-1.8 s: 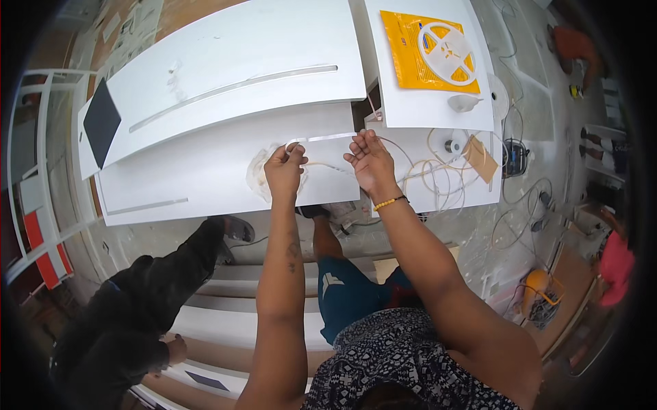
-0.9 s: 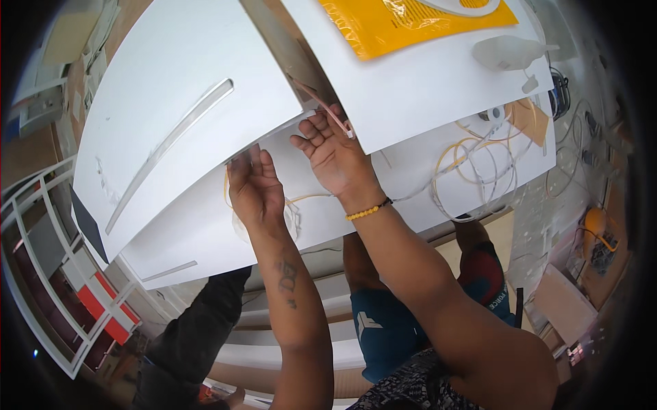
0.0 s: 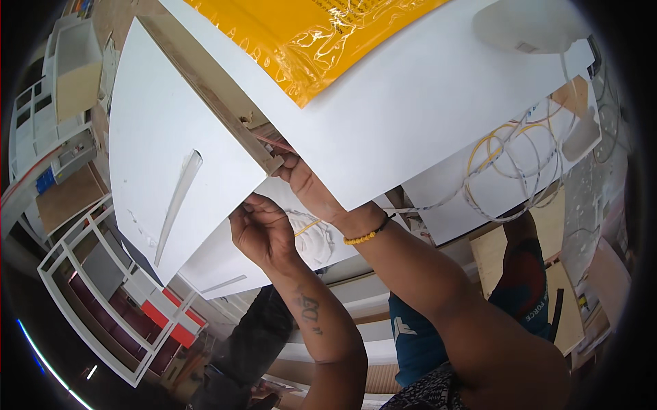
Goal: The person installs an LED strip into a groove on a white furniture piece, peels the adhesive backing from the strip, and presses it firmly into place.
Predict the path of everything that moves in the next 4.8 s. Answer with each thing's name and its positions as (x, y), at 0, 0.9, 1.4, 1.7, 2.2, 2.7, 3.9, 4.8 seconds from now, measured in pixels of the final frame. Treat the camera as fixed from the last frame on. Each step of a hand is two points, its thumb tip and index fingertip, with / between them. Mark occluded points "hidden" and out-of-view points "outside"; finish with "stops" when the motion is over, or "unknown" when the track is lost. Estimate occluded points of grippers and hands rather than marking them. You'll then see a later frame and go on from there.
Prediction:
long yellow and white LED strip: (306, 228) (307, 228) (307, 229) (303, 230) (246, 245) (250, 241) (250, 242) (251, 257)
left hand: (229, 205)/(231, 192) (228, 204)/(230, 191) (227, 204)/(232, 189) (228, 205)/(228, 193) (239, 196)/(231, 188) (232, 195)/(225, 187) (240, 193)/(228, 180) (230, 221)/(230, 187)
right hand: (305, 141)/(275, 132) (302, 146)/(283, 131) (296, 151)/(277, 134) (306, 134)/(275, 124) (309, 112)/(281, 119) (310, 102)/(279, 97) (308, 105)/(280, 112) (300, 119)/(263, 122)

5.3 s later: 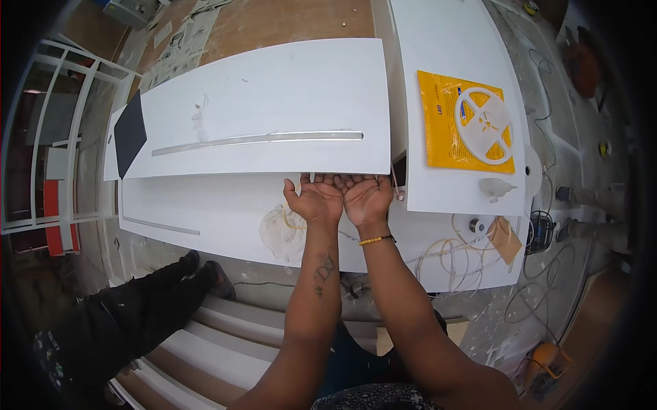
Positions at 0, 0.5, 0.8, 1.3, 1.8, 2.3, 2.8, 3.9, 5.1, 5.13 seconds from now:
long yellow and white LED strip: (286, 218) (287, 220) (289, 221) (322, 232) (272, 224) (262, 218) (274, 222) (332, 231) (317, 225) (317, 225)
left hand: (287, 176)/(310, 162) (278, 180)/(309, 165) (277, 183)/(309, 166) (274, 180)/(307, 161) (278, 167)/(309, 153) (276, 169)/(307, 155) (280, 169)/(310, 156) (277, 172)/(307, 162) (243, 312)/(244, 300) (246, 317)/(246, 305)
right hand: (381, 169)/(360, 159) (379, 170)/(357, 159) (384, 172)/(366, 161) (381, 178)/(371, 164) (364, 177)/(356, 158) (364, 182)/(357, 165) (369, 179)/(358, 162) (367, 185)/(361, 175) (390, 245)/(384, 239) (395, 254)/(390, 251)

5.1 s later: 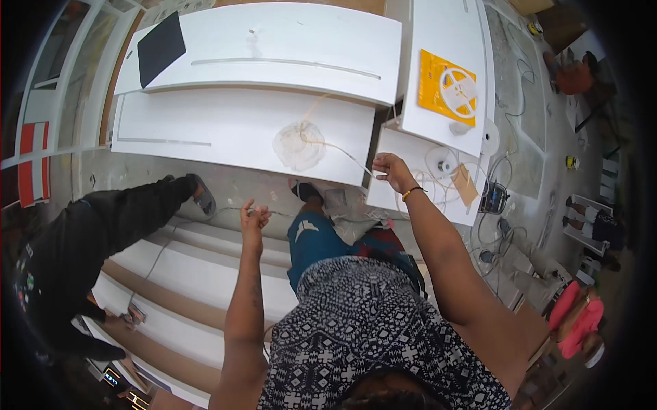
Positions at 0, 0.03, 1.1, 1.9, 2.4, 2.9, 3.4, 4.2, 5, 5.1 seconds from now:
long yellow and white LED strip: (320, 142) (321, 143) (319, 141) (319, 141) (311, 139) (317, 145) (330, 103) (309, 101) (331, 138) (338, 140)
left hand: (256, 206)/(253, 198) (259, 210)/(255, 202) (241, 208)/(241, 203) (276, 121)/(277, 118) (199, 134)/(203, 132) (207, 183)/(206, 181) (333, 96)/(335, 93) (339, 81)/(350, 84) (333, 99)/(333, 94) (337, 100)/(339, 96)
right hand: (383, 159)/(377, 156) (386, 167)/(381, 166) (402, 226)/(407, 228) (341, 255)/(350, 249) (332, 158)/(337, 154) (315, 92)/(327, 95) (340, 115)/(338, 115) (337, 119)/(338, 118) (339, 121)/(340, 121) (341, 122)/(342, 123)

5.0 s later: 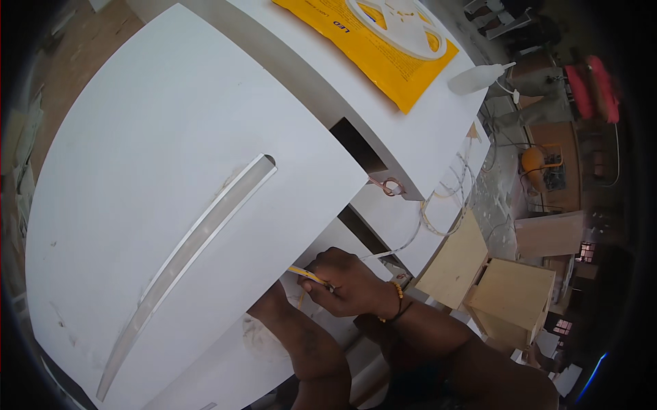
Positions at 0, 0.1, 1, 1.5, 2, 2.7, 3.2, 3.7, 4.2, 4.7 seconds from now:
long yellow and white LED strip: (307, 275) (316, 267) (323, 260) (293, 256) (302, 306) (309, 251) (287, 286) (274, 296) (358, 323) (461, 384)
white adhesive backing ribbon: hidden hidden hidden (285, 297) (294, 367) outside outside outside outside outside
left hand: (257, 263)/(246, 254) (264, 260)/(257, 248) (255, 260)/(253, 255) (285, 301)/(285, 301) (300, 407)/(298, 407) outside outside outside unknown
right hand: (308, 287)/(309, 284) (312, 282)/(314, 280) (324, 268)/(326, 268) (322, 273)/(322, 268) (296, 346)/(283, 312) (289, 326)/(302, 304) (276, 338)/(277, 340) (309, 394)/(298, 349) (462, 313)/(458, 303) unknown

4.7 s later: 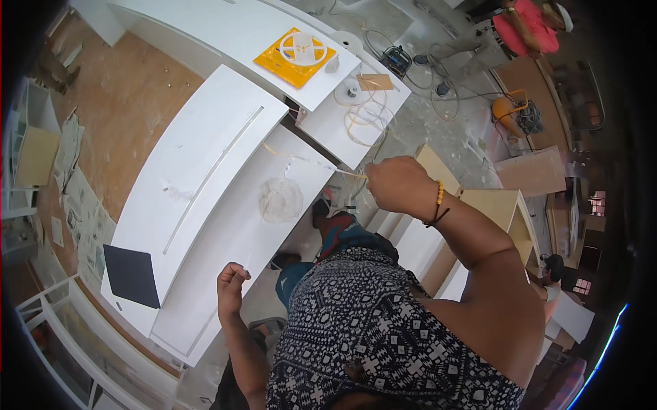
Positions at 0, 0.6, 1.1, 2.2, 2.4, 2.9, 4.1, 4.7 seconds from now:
long yellow and white LED strip: (328, 168) (270, 243) (268, 216) (273, 215) (270, 223) (271, 232) (266, 201) (279, 217)
white adhesive backing ribbon: (249, 256) (232, 277) (256, 288) (251, 293) (251, 294) (256, 308) hidden hidden
left hand: (245, 272)/(244, 275) (229, 295)/(230, 299) (255, 309)/(256, 314) (248, 346)/(249, 346) (250, 343)/(250, 343) (257, 346)/(255, 344) (258, 246)/(232, 230) (285, 251)/(285, 252)
right hand: (374, 186)/(381, 179) (284, 251)/(284, 251) (252, 191)/(253, 190) (258, 170)/(255, 174) (256, 167)/(254, 173) (253, 164)/(252, 172) (255, 157)/(253, 165) (263, 180)/(263, 183)

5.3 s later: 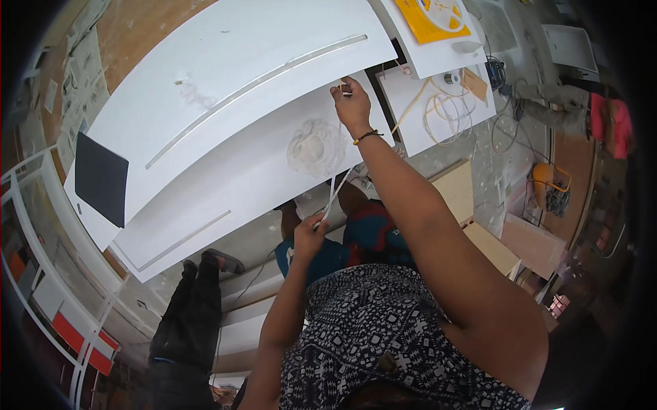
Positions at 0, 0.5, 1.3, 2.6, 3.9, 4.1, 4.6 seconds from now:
long yellow and white LED strip: (336, 164) (348, 151) (350, 149) (338, 164) (331, 194) (329, 193) (325, 191)
left hand: (326, 221)/(322, 215) (345, 213)/(343, 206) (348, 219)/(345, 210) (333, 249)/(333, 248) (331, 255)/(325, 251) (332, 258)/(324, 255) (328, 262)/(323, 261)
right hand: (331, 89)/(343, 80) (346, 83)/(345, 78) (347, 85)/(348, 75) (348, 90)/(341, 87) (387, 98)/(387, 94) (442, 67)/(459, 65) (446, 54)/(454, 47)

